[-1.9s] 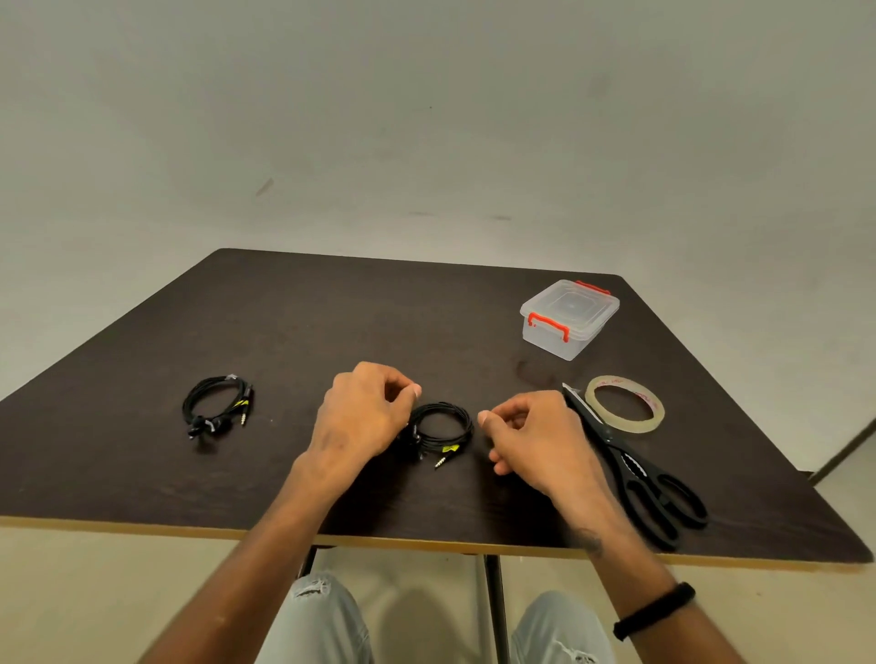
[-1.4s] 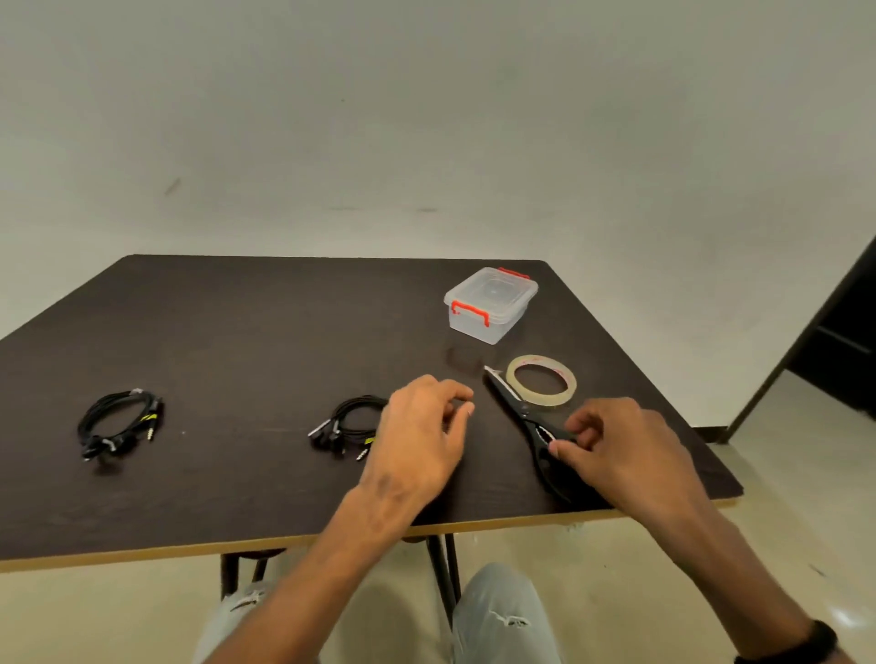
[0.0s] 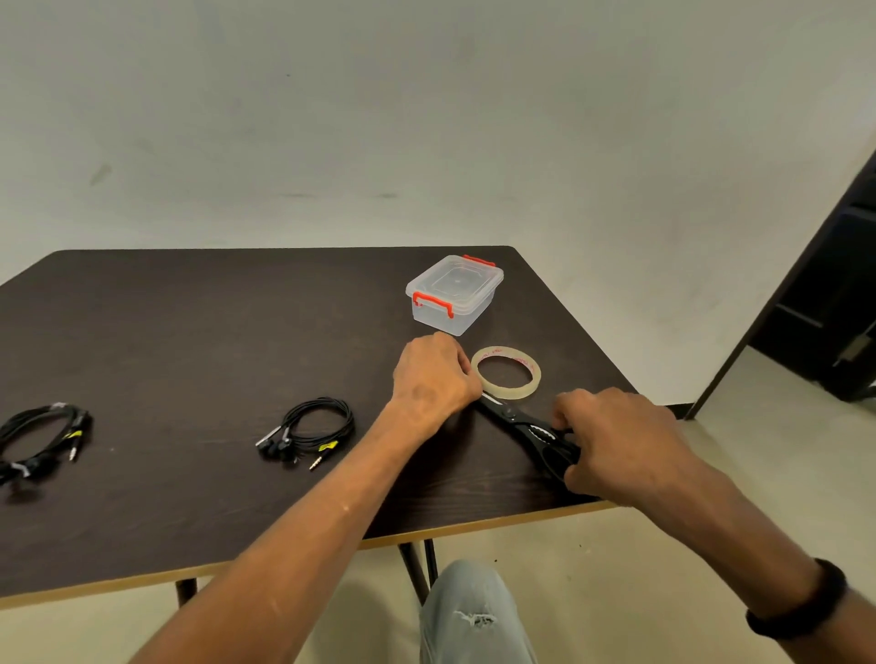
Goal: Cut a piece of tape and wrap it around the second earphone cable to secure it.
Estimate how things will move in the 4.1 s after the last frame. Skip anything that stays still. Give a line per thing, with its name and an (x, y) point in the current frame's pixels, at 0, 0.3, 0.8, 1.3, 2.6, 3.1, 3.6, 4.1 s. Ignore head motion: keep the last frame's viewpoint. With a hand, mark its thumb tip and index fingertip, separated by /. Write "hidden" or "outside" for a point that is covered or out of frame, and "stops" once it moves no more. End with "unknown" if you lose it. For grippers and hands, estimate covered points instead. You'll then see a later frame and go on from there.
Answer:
black scissors: (534, 431) (535, 423) (541, 422) (618, 371) (553, 329) (527, 404) (497, 399) (497, 432)
left hand: (471, 376)/(469, 376) (476, 373)/(467, 370) (467, 364)/(462, 369) (476, 379)/(465, 374) (439, 362)/(434, 366) (435, 356)/(430, 360) (435, 362)/(428, 366) (410, 346)/(409, 349)
right hand: (566, 468)/(560, 423) (572, 458)/(553, 422) (555, 489)/(539, 411) (613, 423)/(592, 371) (531, 343)/(550, 341) (514, 370)/(522, 449) (482, 370)/(490, 429) (470, 450)/(503, 435)

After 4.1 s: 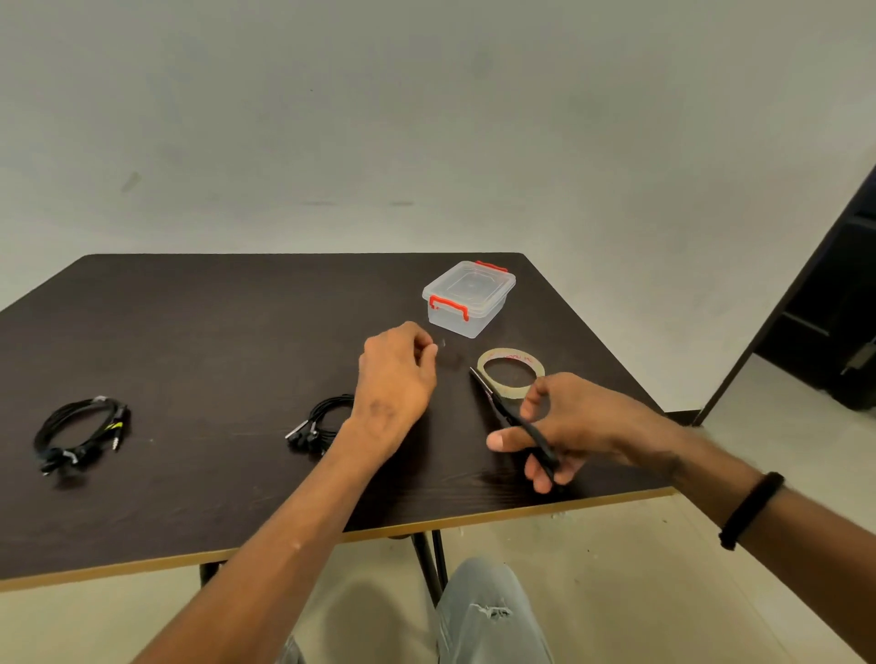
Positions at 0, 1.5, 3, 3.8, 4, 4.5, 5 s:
coiled black earphones: (326, 422) (326, 422) (339, 396) (362, 393) (368, 398) (382, 408) (382, 417)
black scissors: (519, 423) (412, 374) stops
small piece of clear tape: (441, 344) (368, 370) (360, 352) (373, 352) (377, 354) (383, 361) (388, 369)
left hand: (429, 346)/(428, 350) (288, 366)/(288, 382) (331, 364)/(342, 359) (349, 357)/(360, 350) (353, 358)/(365, 348) (370, 374)/(383, 363) (362, 384)/(373, 364)
right hand: (489, 443)/(518, 431) (384, 374)/(383, 376) (364, 369)/(369, 354) (394, 346)/(372, 349) (385, 363)/(377, 353) (394, 380)/(400, 365) (395, 392)/(398, 344)

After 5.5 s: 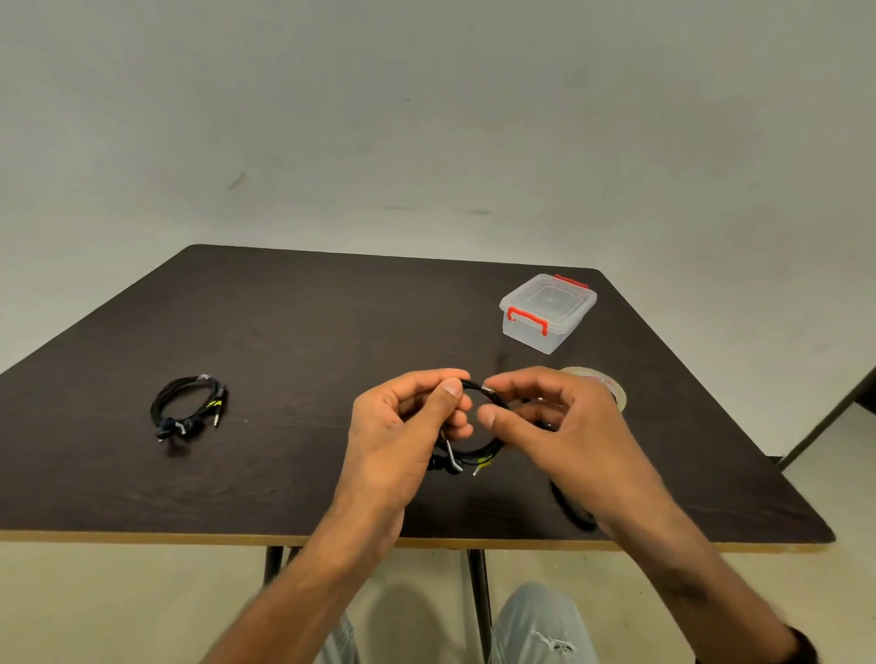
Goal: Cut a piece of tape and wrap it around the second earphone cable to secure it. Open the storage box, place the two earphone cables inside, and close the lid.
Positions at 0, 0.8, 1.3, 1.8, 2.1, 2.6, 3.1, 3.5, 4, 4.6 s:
coiled black earphones: (472, 426) (491, 449) (479, 453) (478, 451) (484, 443) (475, 437) (441, 424) (348, 424) (241, 450) (241, 450)
small piece of clear tape: (487, 389) (517, 419) (502, 418) (488, 418) (501, 411) (473, 397) (450, 385) (352, 389) (244, 420) (236, 421)
left hand: (452, 384)/(465, 375) (475, 401)/(491, 397) (469, 406)/(480, 400) (454, 405)/(469, 398) (464, 400)/(481, 391) (454, 395)/(471, 386) (414, 391)/(423, 380) (311, 410)/(315, 392) (181, 439)/(183, 420) (470, 339)/(472, 347)
right hand: (484, 414)/(489, 384) (501, 466)/(497, 451) (486, 444)/(495, 405) (477, 441)/(469, 437) (490, 437)/(463, 438) (482, 399)/(470, 423) (460, 434)/(462, 422) (360, 429)/(385, 406) (246, 418)/(276, 414) (476, 301)/(479, 304)

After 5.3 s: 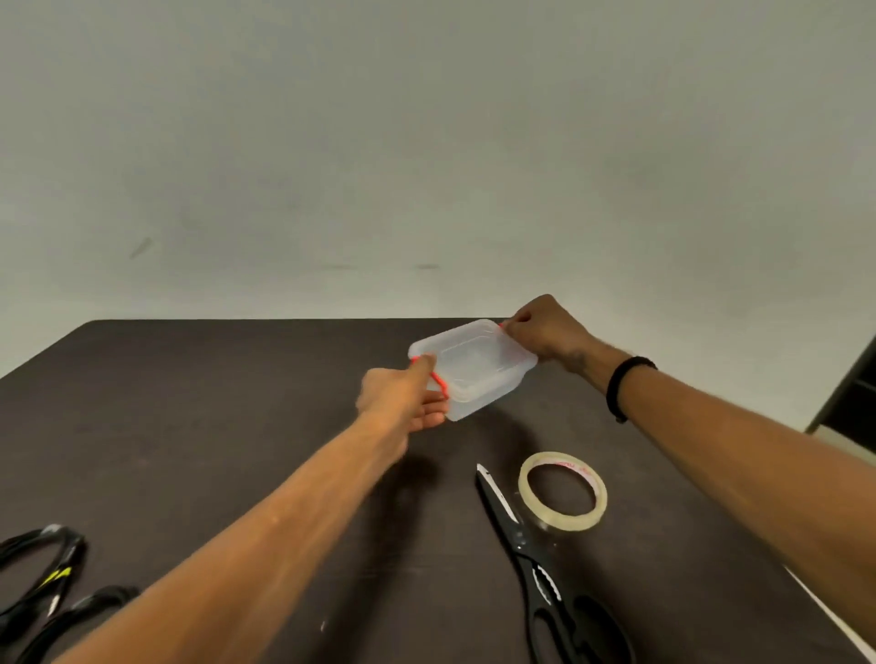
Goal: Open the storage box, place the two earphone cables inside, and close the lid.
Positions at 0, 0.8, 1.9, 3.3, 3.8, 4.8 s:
coiled black earphones: (79, 623) (79, 623) (79, 623) (80, 657) (85, 649) (352, 428)
coiled black earphones: (33, 578) (33, 578) (33, 578) (32, 579) outside (260, 445)
clear plastic box with red latches: (476, 379) (302, 526) (306, 518) stops
clear plastic lid: (472, 359) (298, 489) (206, 411) (86, 478) stops
left hand: (435, 356)/(434, 383) (207, 457)/(202, 513) (110, 370)/(121, 409) (9, 562)/outside outside (238, 414)/(231, 409)
right hand: (508, 330)/(517, 344) (391, 461)/(391, 476) (306, 372)/(329, 385) (104, 608)/(132, 565) (127, 578)/(106, 579) (383, 380)/(374, 376)

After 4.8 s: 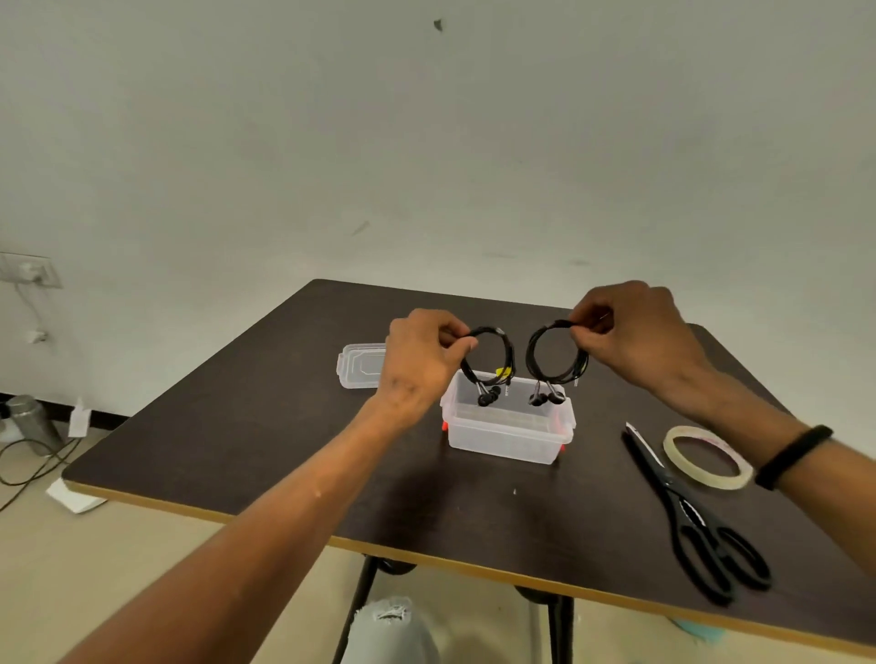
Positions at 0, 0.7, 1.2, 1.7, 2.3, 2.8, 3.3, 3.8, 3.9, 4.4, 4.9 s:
coiled black earphones: (556, 359) (529, 417) (526, 425) (526, 425) (526, 425) (526, 425) (526, 425) (526, 425) (526, 425) (526, 425) (542, 333)
coiled black earphones: (486, 361) (476, 411) (480, 414) (480, 414) (480, 414) (480, 414) (480, 414) (480, 414) (480, 414) (480, 414) (506, 327)
clear plastic box with red latches: (506, 420) (506, 420) (506, 420) (506, 420) (506, 420) (506, 420) (506, 420) (506, 420) (506, 420) (516, 420) (528, 326)
clear plastic lid: (367, 366) (367, 366) (367, 366) (385, 363) (496, 286) (530, 364) (516, 402) (511, 398) (513, 398) (518, 395) (529, 305)
left hand: (474, 339)/(467, 335) (475, 381)/(466, 384) (444, 341)/(436, 349) (345, 354)/(331, 372) (429, 268)/(431, 302) (467, 333)/(467, 381) (481, 402)/(460, 375) (454, 385)/(448, 403) (460, 384)/(450, 405) (476, 390)/(460, 383) (480, 297)/(490, 300)
right hand: (579, 330)/(572, 326) (543, 392)/(534, 389) (487, 345)/(487, 350) (430, 345)/(440, 353) (578, 257)/(553, 278) (592, 346)/(587, 370) (563, 416)/(571, 398) (565, 412)/(567, 417) (565, 416)/(567, 419) (569, 405)/(577, 405) (579, 314)/(572, 317)

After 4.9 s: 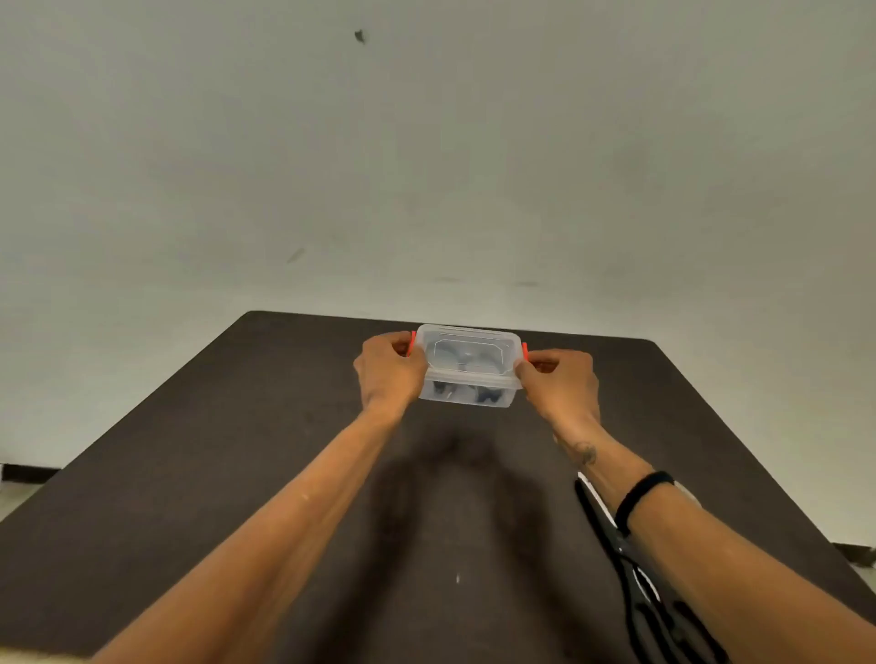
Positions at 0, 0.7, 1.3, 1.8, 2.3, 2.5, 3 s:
coiled black earphones: (486, 378) (469, 345) (475, 349) stops
coiled black earphones: (448, 372) (440, 342) stops
black scissors: (642, 582) (642, 582) (642, 582) (647, 597) (748, 553) (761, 534) (733, 515)
roll of clear tape: (684, 498) (684, 498) (684, 498) (684, 498) (662, 505) (672, 510) (699, 506)
clear plastic box with red latches: (468, 375) (455, 340) stops
clear plastic lid: (468, 353) (455, 322) stops
left hand: (416, 344)/(427, 347) (429, 332)/(419, 309) (604, 476)/(588, 455) (625, 465)/(639, 448) (640, 474)/(633, 455) (703, 555)/(664, 454) (722, 542)/(681, 435)
right hand: (523, 358)/(515, 363) (489, 336)/(493, 334) (609, 566)/(660, 551) (670, 626)/(658, 576) (774, 597)/(775, 555) (771, 548)/(789, 529) (747, 517)/(761, 518)

